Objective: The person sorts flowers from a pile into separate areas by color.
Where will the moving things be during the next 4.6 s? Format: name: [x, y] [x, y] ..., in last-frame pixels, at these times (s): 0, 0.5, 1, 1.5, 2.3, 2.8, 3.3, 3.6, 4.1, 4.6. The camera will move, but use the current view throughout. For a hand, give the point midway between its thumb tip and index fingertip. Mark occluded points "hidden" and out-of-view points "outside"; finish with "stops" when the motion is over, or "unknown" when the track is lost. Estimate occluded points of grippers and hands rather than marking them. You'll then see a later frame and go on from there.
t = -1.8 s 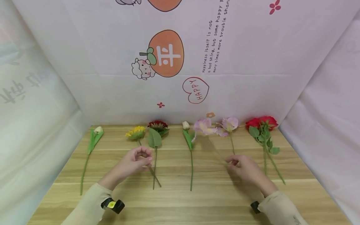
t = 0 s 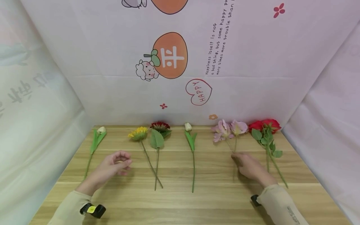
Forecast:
left hand: [134, 160] [131, 159] [128, 159] [120, 153] [107, 145] [96, 153] unknown
right hand: [239, 161] [236, 160] [236, 161] [235, 156] [227, 158] [221, 161] [219, 163] [218, 163] [215, 163] [214, 163]

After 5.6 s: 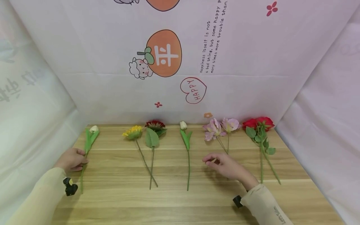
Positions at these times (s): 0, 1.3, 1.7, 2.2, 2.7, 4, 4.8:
white tulip: [86, 154] [120, 128] [137, 126] [159, 131] [180, 135] [186, 151] [188, 151]
left hand: [89, 158] [125, 134] [142, 133] [164, 136] [184, 141] [189, 151] [188, 154]
right hand: [208, 162] [206, 165] [199, 165] [190, 164] [187, 170] [187, 177] [194, 174]

